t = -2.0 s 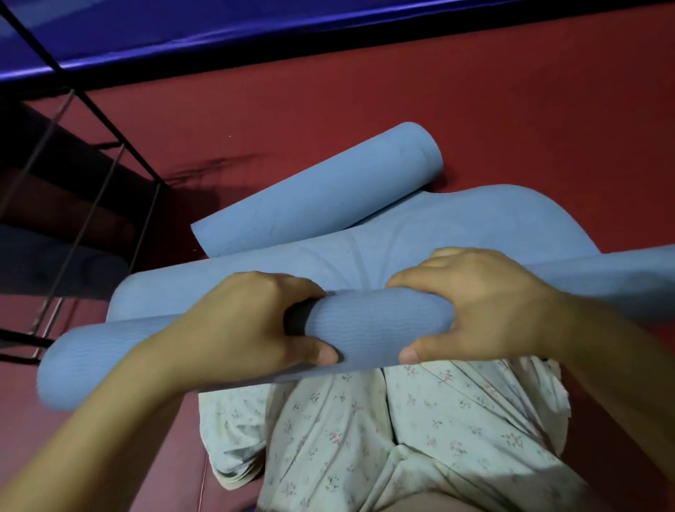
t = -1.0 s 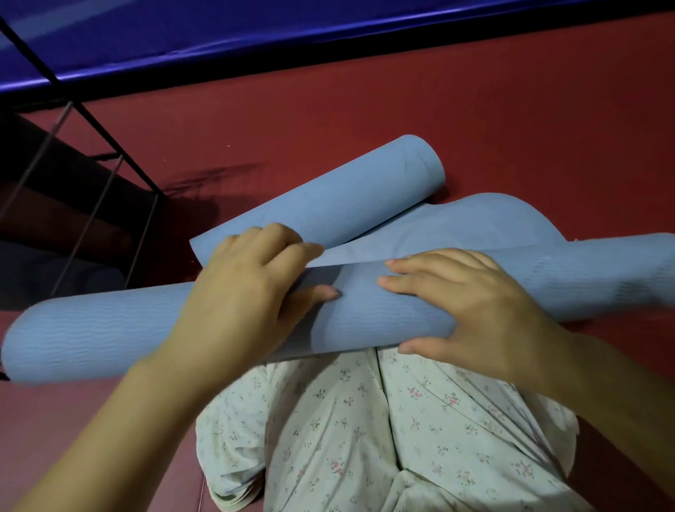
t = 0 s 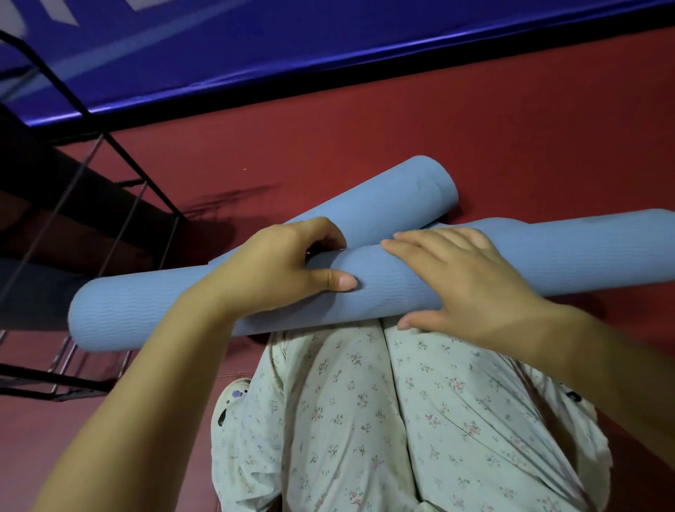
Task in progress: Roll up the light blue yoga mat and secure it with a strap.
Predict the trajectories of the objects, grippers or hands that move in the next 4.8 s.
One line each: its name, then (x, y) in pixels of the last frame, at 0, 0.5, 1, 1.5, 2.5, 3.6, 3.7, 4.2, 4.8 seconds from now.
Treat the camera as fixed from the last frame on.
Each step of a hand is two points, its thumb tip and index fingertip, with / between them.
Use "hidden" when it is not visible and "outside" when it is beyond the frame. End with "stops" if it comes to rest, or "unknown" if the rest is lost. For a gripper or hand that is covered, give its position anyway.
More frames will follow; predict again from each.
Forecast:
light blue yoga mat: (374, 281) (371, 270) (372, 269) (392, 371) (373, 314) (367, 269) (368, 266) (365, 254) (379, 276)
left hand: (361, 281)/(348, 244) (338, 303)/(316, 243) (327, 312)/(306, 250) (358, 456)/(333, 370) (344, 318)/(341, 265) (338, 253)/(344, 233) (340, 250)/(335, 230) (323, 313)/(314, 232) (318, 331)/(316, 239)
right hand: (395, 327)/(386, 250) (384, 295)/(372, 223) (384, 307)/(373, 232) (421, 438)/(389, 340) (389, 342)/(361, 270) (384, 301)/(361, 225) (383, 294)/(358, 220) (378, 258)/(364, 211) (402, 333)/(384, 213)

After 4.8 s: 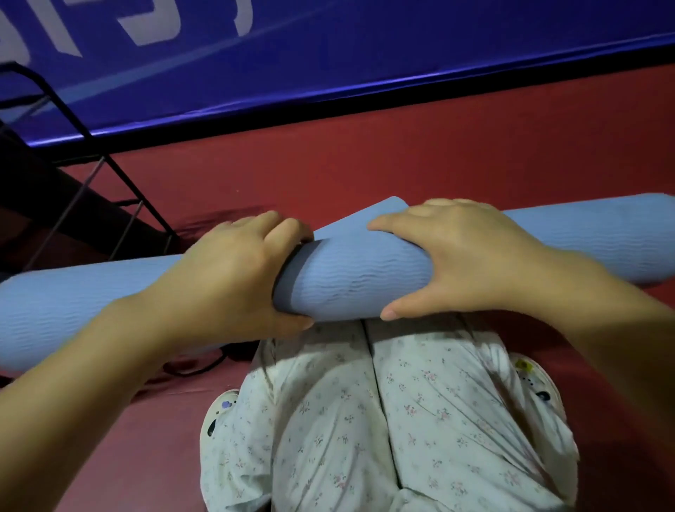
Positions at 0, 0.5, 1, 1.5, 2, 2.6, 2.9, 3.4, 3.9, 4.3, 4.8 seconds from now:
light blue yoga mat: (359, 274) (367, 375) (352, 343) (354, 316) (343, 292) (345, 274) (344, 266) (339, 257) (350, 256) (347, 254) (371, 384)
left hand: (307, 321)/(306, 244) (332, 448)/(328, 355) (322, 362)/(330, 293) (335, 349)/(324, 293) (328, 288)/(327, 249) (318, 252)/(305, 246) (311, 281)/(303, 250) (310, 247)/(304, 224) (299, 306)/(297, 236) (307, 299)/(302, 216) (327, 461)/(325, 350)
right hand: (377, 319)/(363, 223) (396, 430)/(361, 319) (376, 386)/(351, 317) (363, 324)/(339, 270) (363, 281)/(349, 260) (353, 291)/(339, 239) (350, 260)/(332, 228) (342, 261)/(338, 217) (362, 285)/(340, 218) (384, 295)/(357, 209) (415, 447)/(370, 321)

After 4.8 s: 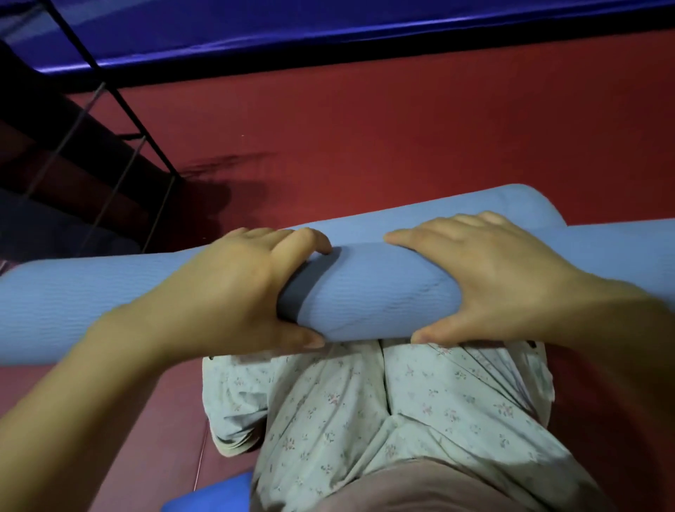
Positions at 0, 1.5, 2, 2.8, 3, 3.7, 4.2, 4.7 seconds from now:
light blue yoga mat: (369, 287) (347, 201) (350, 190) (348, 184) (349, 167) (354, 279) (345, 251) (332, 212)
left hand: (324, 348)/(327, 256) (331, 199)/(327, 168) (323, 157)/(320, 152) (296, 231)/(293, 157) (293, 215)/(292, 131) (310, 349)/(316, 249) (293, 270)/(318, 215) (310, 244)/(304, 182)
right hand: (406, 344)/(372, 233) (356, 185)/(345, 166) (347, 213)/(339, 152) (349, 218)/(339, 134) (354, 201)/(336, 115) (389, 318)/(342, 222) (354, 296)/(320, 214) (346, 225)/(316, 173)

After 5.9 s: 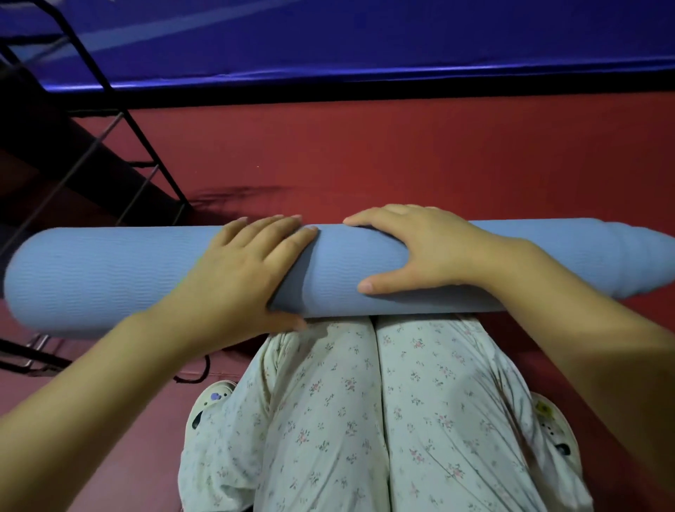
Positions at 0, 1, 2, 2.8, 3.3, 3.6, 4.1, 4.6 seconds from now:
light blue yoga mat: (346, 270) (400, 442) (379, 347) (370, 309) (369, 287) (360, 278) (365, 281) (385, 469)
left hand: (306, 327)/(307, 231) outside/(347, 373) (354, 259)/(345, 250) (329, 366)/(323, 267) (327, 284)/(332, 229) (332, 285)/(315, 222) (303, 334)/(301, 227) outside/(324, 402)
right hand: (358, 286)/(340, 220) outside/(397, 352) (385, 408)/(358, 297) (386, 296)/(356, 255) (377, 317)/(368, 229) (376, 273)/(367, 216) (395, 340)/(381, 210) outside/(389, 370)

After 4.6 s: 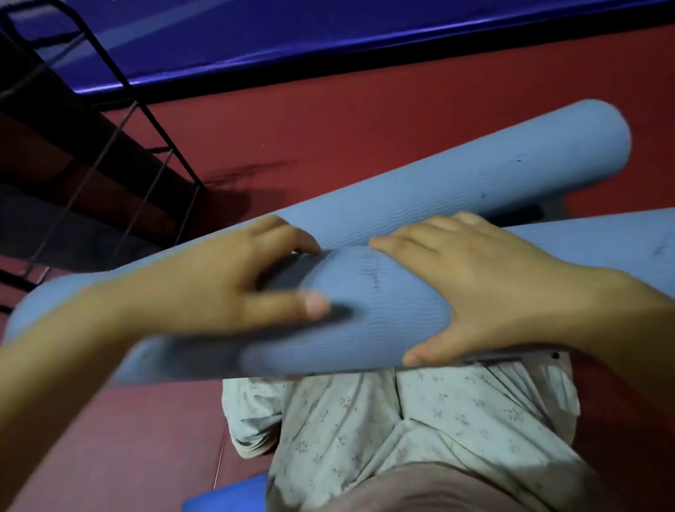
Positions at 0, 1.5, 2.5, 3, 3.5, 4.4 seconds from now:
light blue yoga mat: (369, 296) (349, 222) (371, 271) (353, 232) (343, 204) (281, 75)
left hand: (332, 317)/(324, 262) (300, 170)/(300, 133) (314, 352)/(338, 235) (332, 245)/(332, 168) (324, 152)/(298, 147) (144, 71)/(200, 57)
right hand: (401, 363)/(374, 246) (383, 274)/(389, 174) (420, 339)/(367, 218) (371, 307)/(353, 207) (341, 267)/(324, 142) (351, 144)/(340, 32)

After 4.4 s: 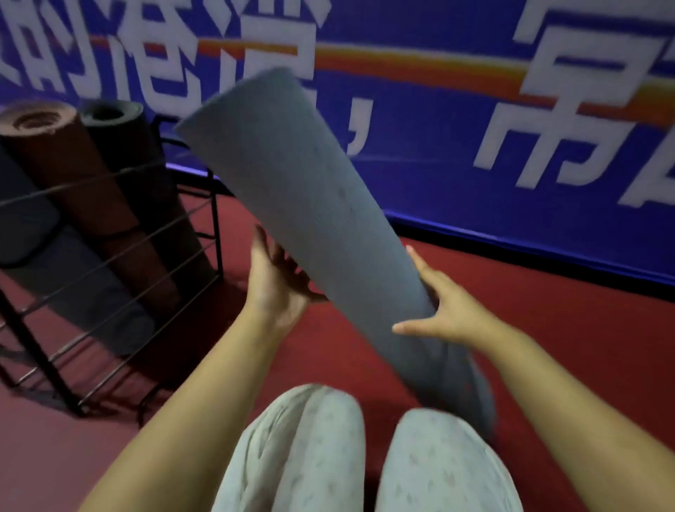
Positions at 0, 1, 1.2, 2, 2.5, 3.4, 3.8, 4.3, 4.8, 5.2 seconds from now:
light blue yoga mat: (353, 259) (504, 220) (501, 225) (472, 282) (437, 299) (264, 301) (234, 313) (240, 305) (322, 254) (401, 301)
black elastic loop strap: (150, 404) (150, 404) (150, 404) (150, 404) (150, 404) (150, 404) (159, 397) (168, 404) (241, 212) (408, 195)
left hand: (258, 223)/(300, 227) (521, 11)/(524, 46) (543, 27)/(512, 66) (474, 183)/(470, 180) (439, 228)/(445, 220) (253, 301)/(263, 262) (175, 407)/(160, 412) (192, 426)/(189, 430) (275, 244)/(270, 249) (422, 201)/(435, 209)
right hand: (388, 327)/(405, 245) (634, 39)/(575, 63) (609, 48)/(584, 81) (540, 211)/(524, 198) (463, 214)/(486, 187) (267, 292)/(266, 265) (207, 343)/(203, 314) (230, 322)/(228, 293) (329, 247)/(346, 233) (431, 224)/(433, 198)

